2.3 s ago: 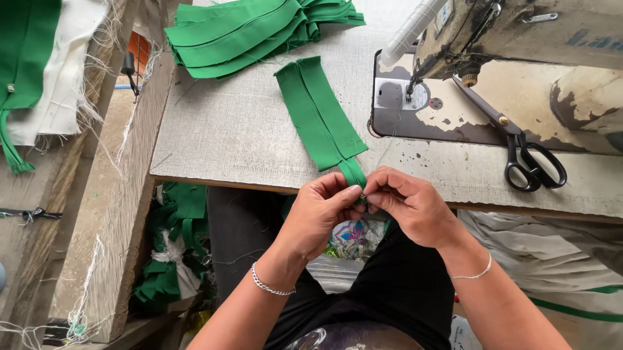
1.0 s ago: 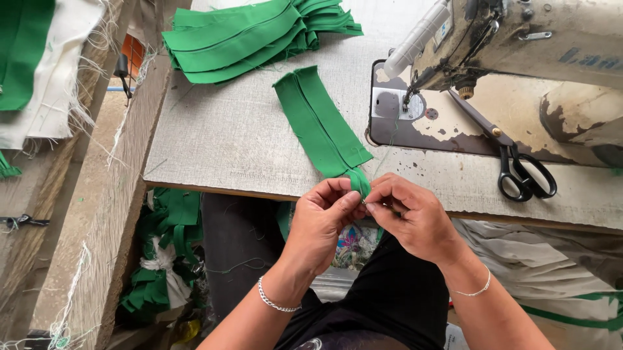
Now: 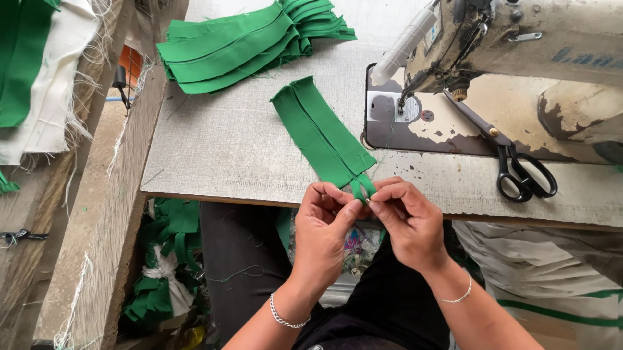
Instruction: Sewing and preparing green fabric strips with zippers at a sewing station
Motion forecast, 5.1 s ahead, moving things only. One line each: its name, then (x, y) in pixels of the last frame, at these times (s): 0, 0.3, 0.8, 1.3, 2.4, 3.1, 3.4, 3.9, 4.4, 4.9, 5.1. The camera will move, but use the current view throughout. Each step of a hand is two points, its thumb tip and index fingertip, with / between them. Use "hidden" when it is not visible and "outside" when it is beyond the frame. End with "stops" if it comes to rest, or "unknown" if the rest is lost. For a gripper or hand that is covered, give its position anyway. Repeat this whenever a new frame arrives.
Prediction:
green fabric strip with zipper: (324, 135) (324, 134) (324, 135) (323, 135) (335, 123) (332, 114) (335, 113) (341, 112) (422, 107) (396, 125) (380, 145)
left hand: (358, 202)/(339, 198) (359, 196)/(333, 199) (356, 199)/(329, 209) (353, 210)/(358, 205) (399, 172)/(398, 170) (421, 105)/(409, 102) (426, 102)/(415, 101) (421, 123)/(411, 122) (439, 179)/(419, 169) (397, 156)/(409, 129) (383, 197)/(385, 160)
right hand: (373, 203)/(376, 201) (373, 201)/(375, 200) (370, 204)/(372, 203) (370, 203)/(364, 204) (400, 171)/(399, 178) (432, 101)/(432, 109) (439, 97)/(438, 108) (435, 126)/(435, 139) (438, 160)/(436, 168) (444, 192)/(434, 175) (452, 200)/(458, 195)

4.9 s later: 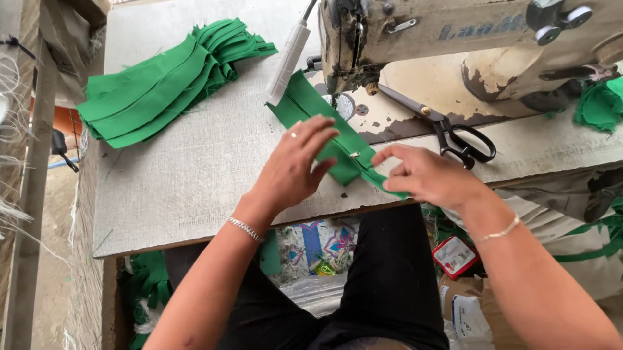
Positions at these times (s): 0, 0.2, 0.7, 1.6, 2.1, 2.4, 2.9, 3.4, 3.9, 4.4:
green fabric strip with zipper: (326, 131) (318, 154) (302, 185) (296, 195) (290, 198) (289, 197) (273, 196) (285, 192) (277, 189) (279, 195)
left hand: (333, 161)/(336, 134) (329, 205)/(325, 167) (331, 254)/(313, 198) (295, 259)/(278, 205) (223, 262)/(187, 217) (204, 261)/(145, 227) (348, 247)/(340, 188) (319, 216)/(297, 184) (318, 188)/(304, 185) (311, 216)/(309, 171)
right hand: (387, 184)/(376, 169) (400, 188)/(404, 181) (350, 229)/(348, 177) (352, 240)/(348, 191) (346, 243)/(339, 195) (348, 241)/(339, 197) (355, 237)/(362, 180) (353, 233)/(360, 180) (354, 227)/(360, 179) (366, 227)/(389, 170)

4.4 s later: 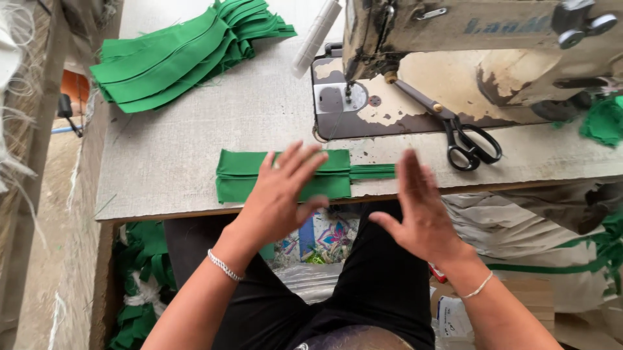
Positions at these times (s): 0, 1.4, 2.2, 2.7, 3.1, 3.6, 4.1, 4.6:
green fabric strip with zipper: (290, 175) (132, 278) outside (200, 312) (246, 301) (257, 285) (251, 291) (230, 280)
left hand: (320, 200)/(322, 155) (150, 301)/(147, 292) outside/(151, 337) (209, 344)/(227, 320) (242, 320)/(245, 322) (250, 310)/(270, 296) (244, 307)/(260, 294) (236, 289)/(242, 274)
right hand: (372, 216)/(401, 161) (366, 127)/(352, 107) (326, 196)/(321, 170) (195, 329)/(179, 301) (233, 266)/(244, 276) (316, 219)/(317, 213) (344, 193)/(339, 203) (253, 309)/(256, 308)

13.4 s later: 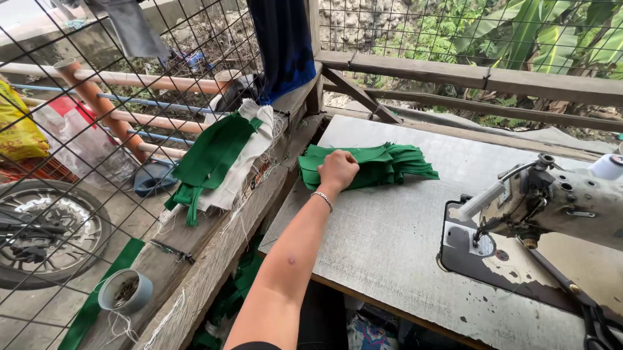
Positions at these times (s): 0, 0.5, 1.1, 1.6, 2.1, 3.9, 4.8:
green fabric strip with zipper: (362, 158) (344, 153) (386, 280) (385, 264) (399, 252) (415, 224) (417, 222)
left hand: (355, 166)/(358, 167) (339, 170)/(339, 165) (387, 276)/(398, 266) (424, 301)/(437, 284) (442, 292)/(453, 279) (465, 260)/(472, 246) (468, 255)/(473, 246)

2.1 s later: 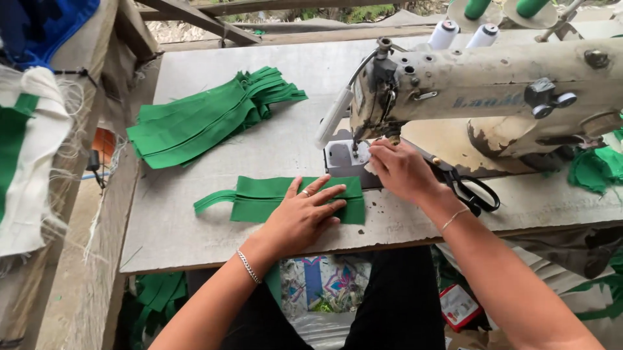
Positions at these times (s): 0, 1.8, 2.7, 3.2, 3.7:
green fabric strip with zipper: (287, 199) (294, 161) (295, 158) (286, 150) (206, 197)
left hand: (339, 220)/(345, 203) (351, 178)/(354, 161) (352, 173)/(355, 161) (340, 163)/(344, 141) (263, 181)/(243, 155)
right hand: (370, 160)/(367, 155) (370, 168)/(364, 155) (511, 165)/(538, 146) unknown

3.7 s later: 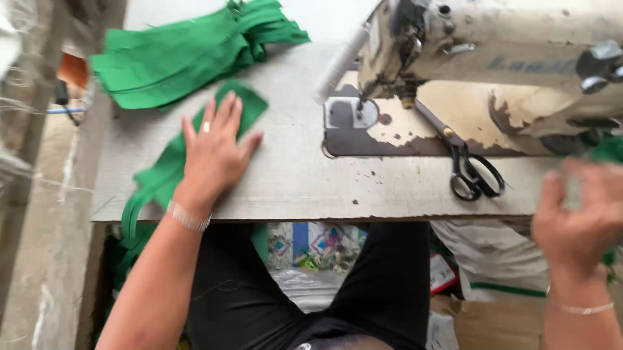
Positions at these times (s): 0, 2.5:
green fabric strip with zipper: (193, 146) (304, 220)
left hand: (259, 135)/(238, 101) (291, 204)/(302, 170)

